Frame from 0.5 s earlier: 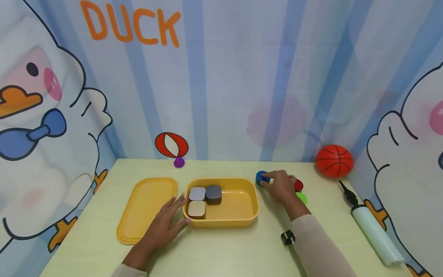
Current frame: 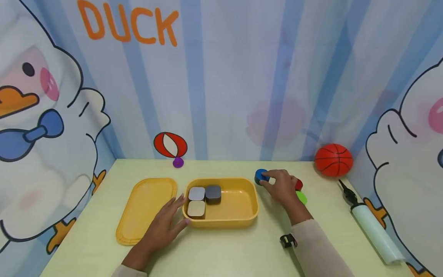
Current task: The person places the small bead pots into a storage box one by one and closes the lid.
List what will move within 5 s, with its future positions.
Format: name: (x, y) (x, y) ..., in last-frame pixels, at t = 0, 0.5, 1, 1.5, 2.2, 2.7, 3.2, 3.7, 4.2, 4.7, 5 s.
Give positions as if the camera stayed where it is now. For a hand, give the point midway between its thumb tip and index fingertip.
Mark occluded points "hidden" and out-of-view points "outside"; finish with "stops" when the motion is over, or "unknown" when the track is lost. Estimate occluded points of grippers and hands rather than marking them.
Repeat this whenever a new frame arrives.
blue round bead pot: (261, 177) (262, 175) (248, 176) (225, 197) (217, 208) stops
right hand: (258, 174) (258, 173) (248, 175) (226, 192) (218, 203) (219, 205) (223, 197) (250, 180) (275, 186) (287, 192) (288, 194)

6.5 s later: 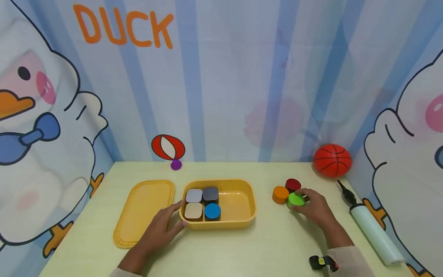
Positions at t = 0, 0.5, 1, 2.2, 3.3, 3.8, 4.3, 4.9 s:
green round bead pot: (296, 201) (297, 193) (294, 188) (239, 185) (229, 191) (227, 193) stops
right hand: (288, 196) (289, 189) (286, 185) (237, 182) (227, 188) (225, 190) (224, 192) (236, 179)

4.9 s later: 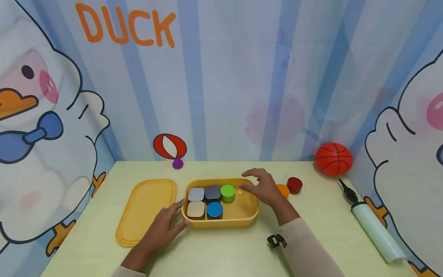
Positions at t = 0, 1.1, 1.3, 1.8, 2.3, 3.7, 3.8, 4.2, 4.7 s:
orange round bead pot: (283, 191) (280, 193) (280, 192) (281, 193) (280, 193) (259, 188) (256, 189) (244, 196) (234, 204)
right hand: (238, 177) (269, 183) (273, 184) (274, 186) (275, 188) (256, 183) (253, 184) (242, 190) (233, 196)

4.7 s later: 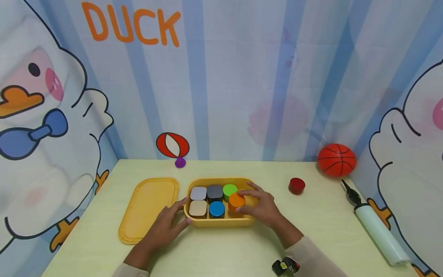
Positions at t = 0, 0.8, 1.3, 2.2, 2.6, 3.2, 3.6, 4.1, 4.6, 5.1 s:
right hand: (235, 196) (233, 202) (233, 202) (234, 201) (236, 197) (255, 183) (274, 179) (287, 178) (293, 180) (291, 181)

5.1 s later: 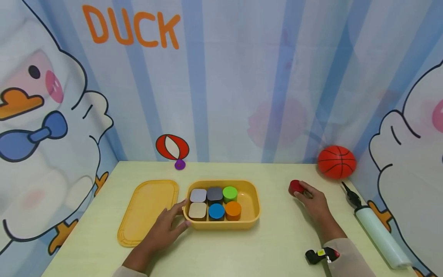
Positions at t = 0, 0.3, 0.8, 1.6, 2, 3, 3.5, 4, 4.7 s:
red round bead pot: (296, 188) (296, 188) (294, 187) (264, 187) (251, 187) (245, 197) stops
left hand: (192, 205) (193, 205) (193, 204) (193, 205) (192, 205) (192, 204) (192, 204) (192, 204) (172, 200)
right hand: (291, 183) (292, 184) (290, 182) (264, 183) (252, 183) (244, 192) (244, 195) (244, 195) (245, 189)

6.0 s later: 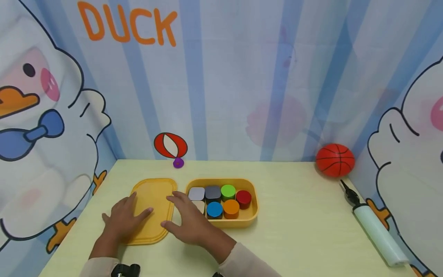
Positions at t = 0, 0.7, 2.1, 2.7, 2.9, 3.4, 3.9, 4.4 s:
yellow storage box lid: (148, 210) (149, 211) (149, 196) (184, 188) (195, 187) (208, 191) (213, 180) (213, 173)
left hand: (149, 196) (148, 198) (145, 185) (162, 178) (166, 179) (177, 177) (185, 176) (185, 176)
right hand: (168, 203) (158, 216) (164, 202) (203, 187) (215, 184) (232, 180) (244, 166) (247, 168)

